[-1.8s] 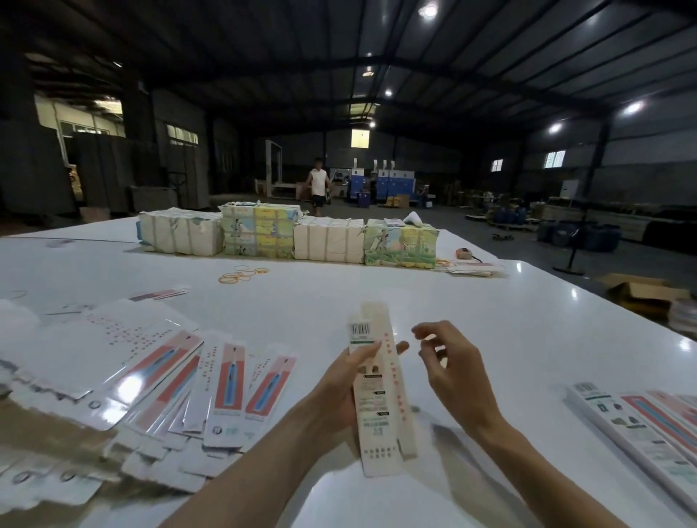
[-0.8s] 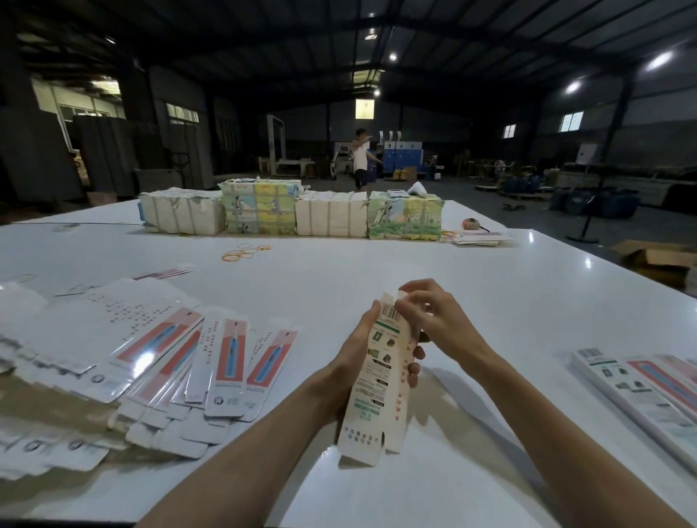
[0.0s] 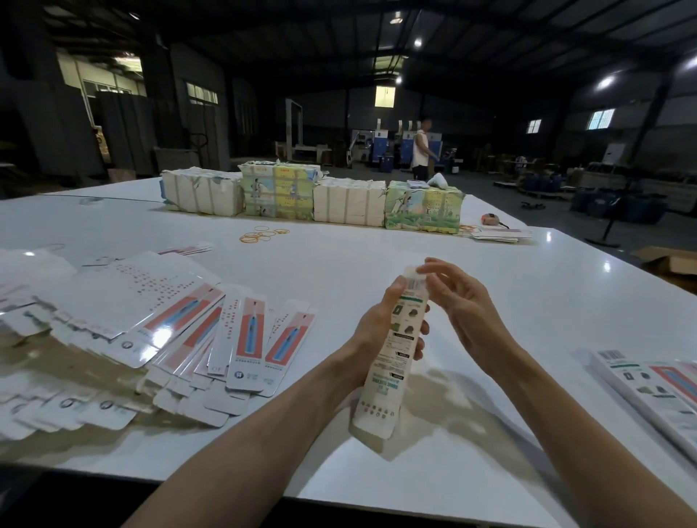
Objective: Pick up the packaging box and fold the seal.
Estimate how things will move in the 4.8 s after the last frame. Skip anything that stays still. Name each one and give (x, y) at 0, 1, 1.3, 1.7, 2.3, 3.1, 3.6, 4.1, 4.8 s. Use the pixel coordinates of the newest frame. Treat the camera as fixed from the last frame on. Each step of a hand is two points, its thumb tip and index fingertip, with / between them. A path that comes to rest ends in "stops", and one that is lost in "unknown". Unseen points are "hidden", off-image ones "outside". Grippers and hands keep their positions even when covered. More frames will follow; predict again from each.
white and pink toothbrush box: (393, 354) (411, 353) (402, 359) (396, 360) (398, 365) (400, 363) (403, 362) (398, 332) (603, 379)
left hand: (400, 276)/(426, 311) (444, 326)/(412, 270) (432, 337)/(410, 284) (432, 347)/(421, 290) (434, 348)/(419, 287) (434, 342)/(414, 284) (433, 332)/(408, 286) (395, 283)/(381, 279) (418, 349)/(435, 354)
right hand: (429, 276)/(418, 277) (421, 298)/(414, 276) (418, 295)/(411, 299) (433, 291)/(426, 284) (433, 286)/(427, 290) (428, 290)/(420, 283) (422, 294)/(416, 289) (384, 331)/(391, 307) (612, 395)/(607, 363)

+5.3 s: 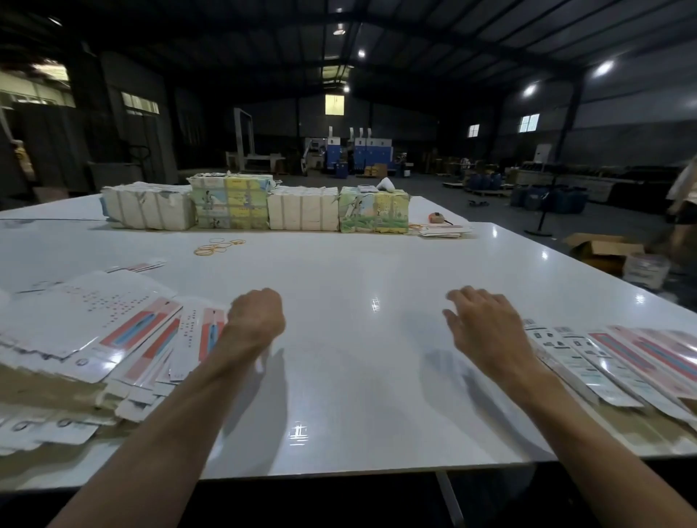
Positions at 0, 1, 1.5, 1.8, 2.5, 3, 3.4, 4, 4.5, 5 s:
white and pink toothbrush box: (199, 342) (198, 360) (231, 298) (306, 299) (368, 329) (362, 334) (354, 338) (360, 327) stops
left hand: (272, 312)/(265, 307) (232, 331)/(223, 317) (222, 292)/(216, 284) (312, 278)/(318, 277) (380, 299)/(386, 313) (373, 306)/(373, 307) (359, 285)/(375, 309) (363, 281)/(391, 313) (354, 276)/(377, 306) (343, 278)/(333, 260)
right hand: (448, 309)/(450, 300) (365, 338)/(366, 342) (364, 336)/(365, 341) (366, 299)/(362, 302) (375, 299)/(372, 292) (371, 273)/(367, 259) (364, 289)/(362, 279) (383, 270)/(377, 282) (377, 271)/(373, 263) (362, 283)/(375, 258)

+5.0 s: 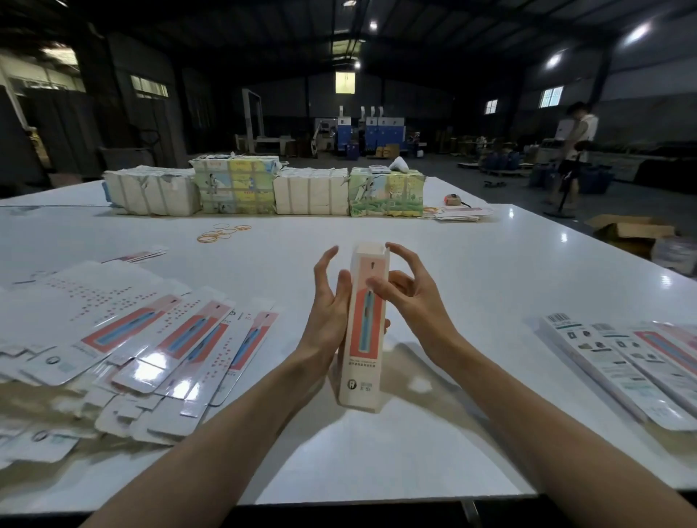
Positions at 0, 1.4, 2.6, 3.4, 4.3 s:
white and pink toothbrush box: (366, 327) (363, 347) (359, 348) (359, 347) (457, 308)
left hand: (351, 270)/(339, 249) (401, 333)/(380, 275) (400, 339)/(378, 266) (398, 327)/(371, 268) (367, 290)/(374, 288)
right hand: (372, 276)/(387, 246) (399, 273)/(388, 266) (398, 274)/(388, 272) (383, 277)/(376, 279) (449, 333)/(457, 298)

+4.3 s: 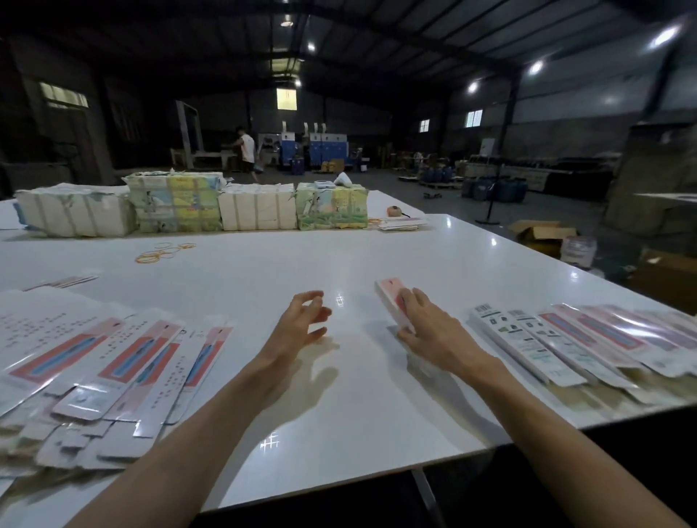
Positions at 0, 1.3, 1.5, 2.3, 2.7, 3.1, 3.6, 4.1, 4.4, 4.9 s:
white and pink toothbrush box: (399, 306) (513, 337) stops
white and pink toothbrush box: (118, 366) (118, 366) (122, 375) (227, 308) (324, 337) (323, 339) (325, 340) (317, 327) (314, 325) (322, 328)
left hand: (318, 296)/(325, 295) (229, 320)/(210, 307) (156, 339)/(122, 336) (254, 295)/(240, 294) (331, 291)/(347, 307) (313, 285)/(346, 308) (320, 287)/(353, 314) (318, 281)/(340, 315) (299, 277)/(336, 299) (326, 280)/(309, 260)
right hand: (395, 330)/(399, 298) (351, 321)/(354, 330) (349, 321)/(349, 331) (348, 321)/(348, 332) (358, 293)/(353, 285) (337, 287)/(336, 275) (341, 276)/(337, 288) (341, 269)/(335, 268) (327, 287)/(329, 269) (328, 282)/(335, 257)

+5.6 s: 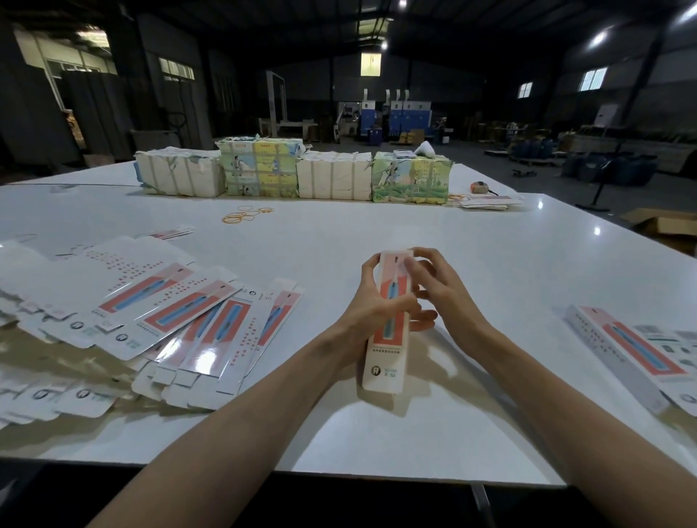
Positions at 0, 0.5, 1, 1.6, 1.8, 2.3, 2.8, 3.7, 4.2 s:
white and pink toothbrush box: (390, 321) (390, 321) (393, 325) (397, 332) (397, 331) (392, 330) (390, 326) (492, 293) (607, 340)
left hand: (420, 302)/(388, 255) (423, 304)/(392, 254) (430, 311)/(401, 256) (436, 324)/(416, 258) (437, 324)/(414, 255) (431, 316)/(406, 250) (426, 312)/(402, 248) (416, 289)/(421, 283) (417, 308)/(436, 307)
right hand: (407, 259)/(406, 254) (420, 248)/(411, 246) (420, 254)/(414, 249) (434, 255)/(421, 254) (431, 258)/(420, 255) (425, 260)/(409, 252) (416, 260)/(408, 255) (484, 320)/(496, 293) (600, 344)/(603, 306)

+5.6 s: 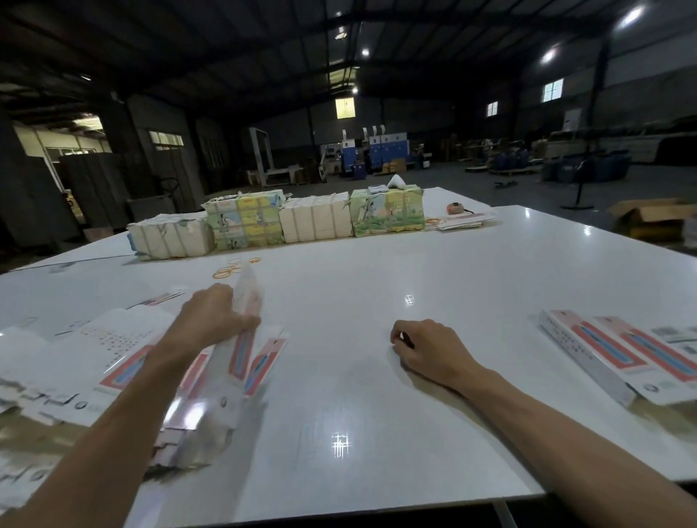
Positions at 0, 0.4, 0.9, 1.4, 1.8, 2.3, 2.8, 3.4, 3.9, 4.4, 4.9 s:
white and pink toothbrush box: (236, 343) (369, 351) (364, 350) (365, 341) (364, 345) (369, 347) (365, 343) (365, 335) (356, 338) (364, 353) (372, 359)
left hand: (254, 324)/(239, 317) (382, 300)/(393, 324) (349, 296)/(375, 315) (349, 289)/(378, 309) (354, 287)/(383, 309) (361, 288)/(395, 314) (367, 284)/(405, 320) (353, 280)/(387, 297) (363, 282)/(350, 259) (403, 330)/(377, 281) (415, 340)/(392, 291)
right hand: (401, 341)/(399, 346) (404, 322)/(401, 329) (376, 296)/(375, 276) (373, 294)/(374, 281) (377, 286)/(375, 281) (385, 284)/(385, 288) (391, 278)/(388, 291) (379, 288)/(389, 270) (370, 284)/(378, 264) (382, 292)/(383, 288) (410, 282)/(398, 280)

